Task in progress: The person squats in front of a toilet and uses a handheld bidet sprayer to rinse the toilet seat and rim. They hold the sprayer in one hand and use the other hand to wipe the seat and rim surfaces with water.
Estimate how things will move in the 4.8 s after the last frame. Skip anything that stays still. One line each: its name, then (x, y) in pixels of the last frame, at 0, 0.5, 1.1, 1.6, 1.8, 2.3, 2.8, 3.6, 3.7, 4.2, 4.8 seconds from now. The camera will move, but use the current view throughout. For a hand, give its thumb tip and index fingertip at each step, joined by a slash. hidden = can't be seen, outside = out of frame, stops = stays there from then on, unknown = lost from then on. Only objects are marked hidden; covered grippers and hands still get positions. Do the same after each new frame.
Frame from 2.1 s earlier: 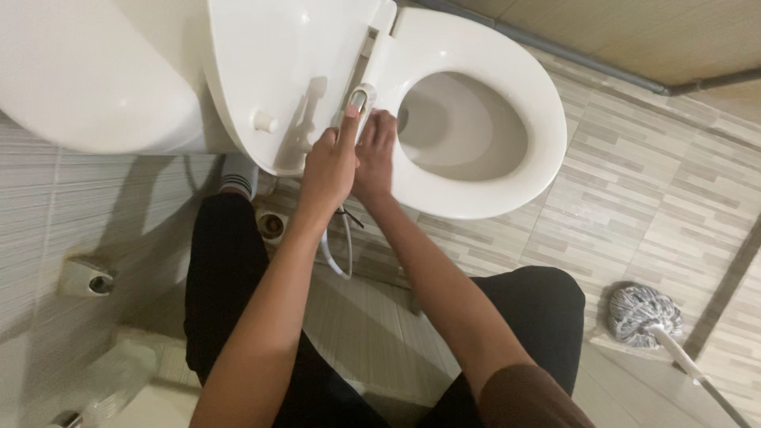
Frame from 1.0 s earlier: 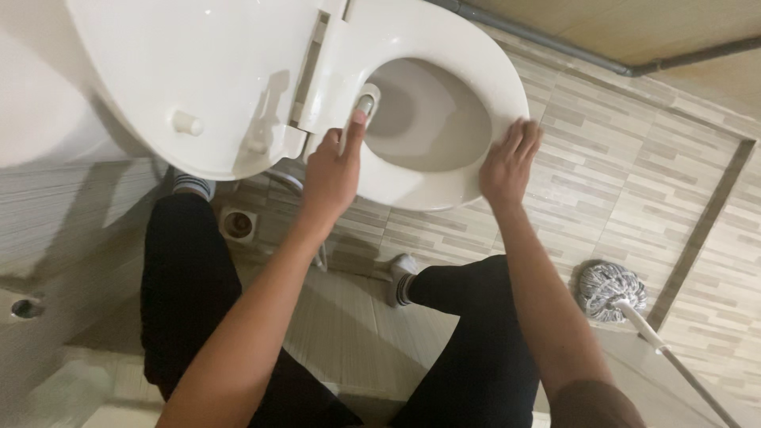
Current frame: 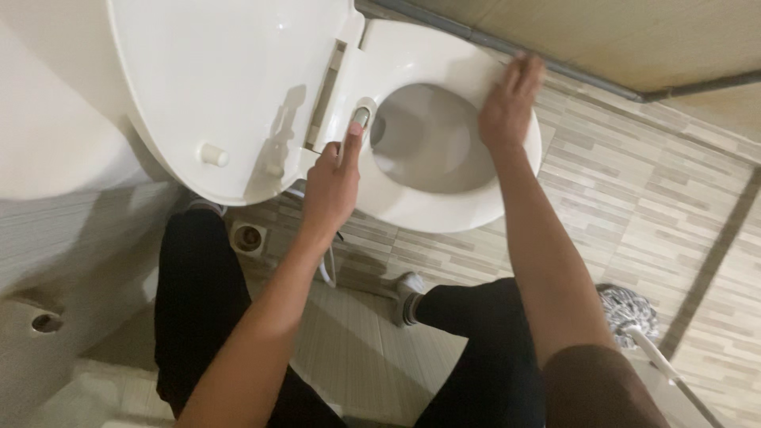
white handheld bidet sprayer: (356, 126) (358, 135) (357, 137) (364, 140) (365, 140) (363, 134) (348, 127) (312, 121) (311, 124) (334, 134) (351, 139)
left hand: (356, 128)/(353, 165) (359, 135)/(349, 167) (359, 137)/(351, 172) (365, 143)/(354, 168) (368, 140)/(355, 166) (366, 136)/(359, 176) (349, 126)/(342, 158) (309, 119)/(307, 154) (309, 122)/(301, 151) (333, 136)/(315, 152) (351, 141)/(335, 162)
right hand: (499, 85)/(520, 59) (448, 204)/(456, 196) (479, 190)/(492, 165) (458, 197)/(476, 173) (449, 203)/(464, 178) (522, 134)/(551, 110) (455, 57)/(483, 29) (406, 205)/(411, 181) (421, 206)/(432, 182) (386, 188)/(393, 168) (383, 200)/(393, 176)

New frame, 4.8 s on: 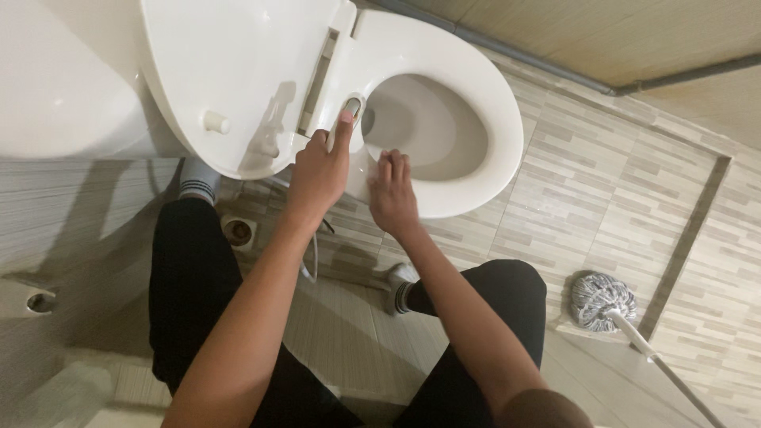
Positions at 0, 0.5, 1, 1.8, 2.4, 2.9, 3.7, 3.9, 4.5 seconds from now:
white handheld bidet sprayer: (347, 117) (352, 122) (347, 117) (351, 118) (355, 120) (364, 127) (393, 135) (404, 136) (396, 127)
left hand: (349, 115)/(331, 141) (357, 115)/(332, 142) (348, 116)/(329, 142) (353, 117)/(336, 147) (357, 122)/(343, 152) (367, 127)/(347, 155) (398, 135)/(381, 159) (405, 139)/(399, 163) (399, 131)/(390, 161)
right hand: (376, 184)/(385, 160) (428, 181)/(437, 176) (462, 179)/(478, 157) (446, 185)/(462, 163) (437, 188)/(448, 170) (430, 188)/(447, 169) (476, 168)/(499, 144) (466, 179)/(483, 156) (488, 169)/(512, 147)

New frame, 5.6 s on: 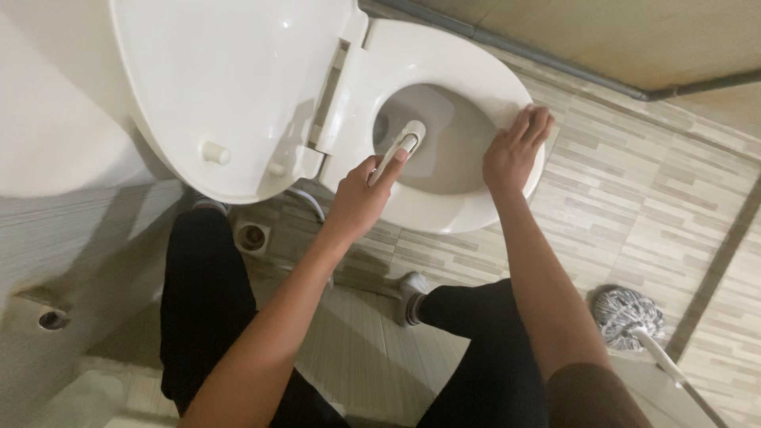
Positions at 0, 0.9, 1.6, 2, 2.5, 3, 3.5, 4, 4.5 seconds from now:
white handheld bidet sprayer: (402, 149) (347, 117) (356, 137) (357, 144) (352, 143) (357, 148) (363, 150) stops
left hand: (405, 153)/(394, 171) (348, 121)/(350, 151) (359, 142)/(353, 169) (358, 148)/(347, 173) (351, 146)/(331, 165) (358, 152)/(344, 178) (365, 153)/(352, 182) stops
right hand: (507, 137)/(530, 107) (410, 69)/(417, 33) (447, 188)/(460, 177) (458, 191)/(465, 169) (361, 181)/(376, 156) (472, 199)/(480, 192) (423, 200)/(432, 177) (415, 190)/(421, 185) (465, 192)/(478, 170)

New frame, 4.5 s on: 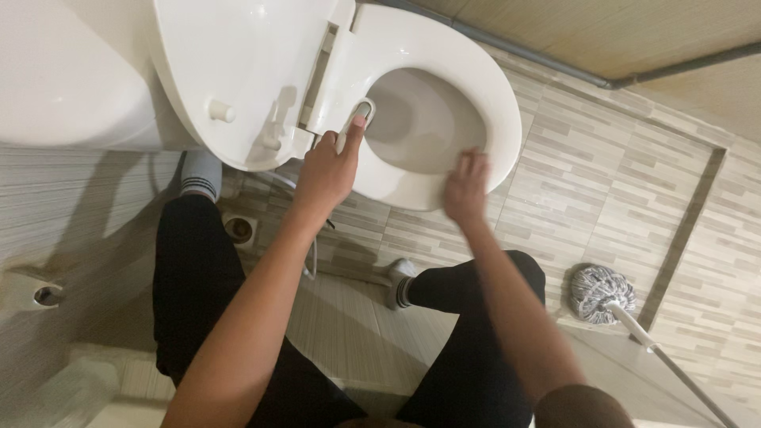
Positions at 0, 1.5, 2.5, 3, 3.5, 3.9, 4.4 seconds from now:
white handheld bidet sprayer: (358, 120) (344, 118) (325, 101) (337, 108) (358, 120) (380, 128) (383, 123)
left hand: (361, 120)/(349, 158) (345, 120)/(325, 148) (325, 101)/(301, 126) (340, 110)/(312, 131) (361, 122)/(343, 146) (384, 130)/(365, 159) (389, 122)/(369, 150)
right hand: (450, 173)/(463, 152) (405, 178)/(412, 159) (333, 151)/(343, 125) (413, 178)/(427, 161) (460, 178)/(471, 160) (463, 180)/(473, 160) (466, 182)/(475, 164)

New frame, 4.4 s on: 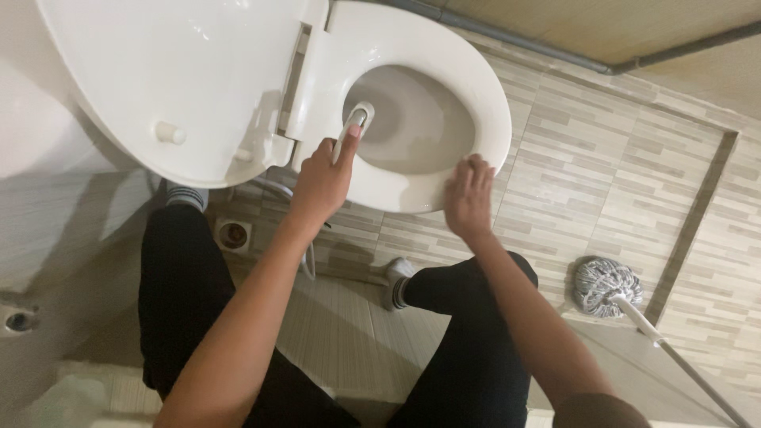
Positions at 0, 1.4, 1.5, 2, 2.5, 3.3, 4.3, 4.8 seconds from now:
white handheld bidet sprayer: (354, 127) (347, 124) (348, 127) (339, 131) (371, 137) (369, 108) (332, 96) (332, 94)
left hand: (356, 127)/(344, 155) (347, 128)/(339, 154) (347, 129)/(340, 156) (338, 133)/(331, 158) (372, 140)/(354, 161) (371, 109)/(361, 144) (332, 94)/(329, 137) (333, 86)/(313, 117)
right hand: (454, 181)/(462, 162) (417, 176)/(429, 155) (390, 179)/(403, 157) (448, 180)/(463, 161) (398, 180)/(411, 159) (468, 87)/(490, 56) (450, 72)/(460, 42) (377, 33)/(390, 3)

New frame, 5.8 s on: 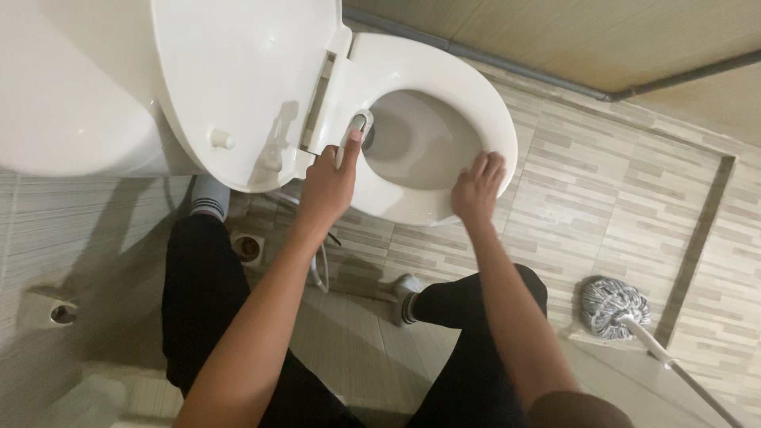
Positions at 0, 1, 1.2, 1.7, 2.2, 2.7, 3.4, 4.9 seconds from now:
white handheld bidet sprayer: (356, 133) (392, 140) (395, 143) (404, 140) (386, 170) (375, 147) (393, 140) (404, 137)
left hand: (359, 134)/(345, 159) (392, 143)/(391, 169) (392, 147)/(392, 173) (404, 146)/(405, 167) (389, 176)/(387, 193) (369, 159)/(383, 166) (390, 156)/(399, 155) (403, 155)/(409, 157)
right hand: (464, 170)/(485, 148) (462, 187)/(481, 164) (463, 187)/(481, 164) (463, 186)/(479, 161) (425, 206)/(441, 181) (451, 196)/(469, 172) (443, 195)/(461, 168) (445, 189)/(461, 164)

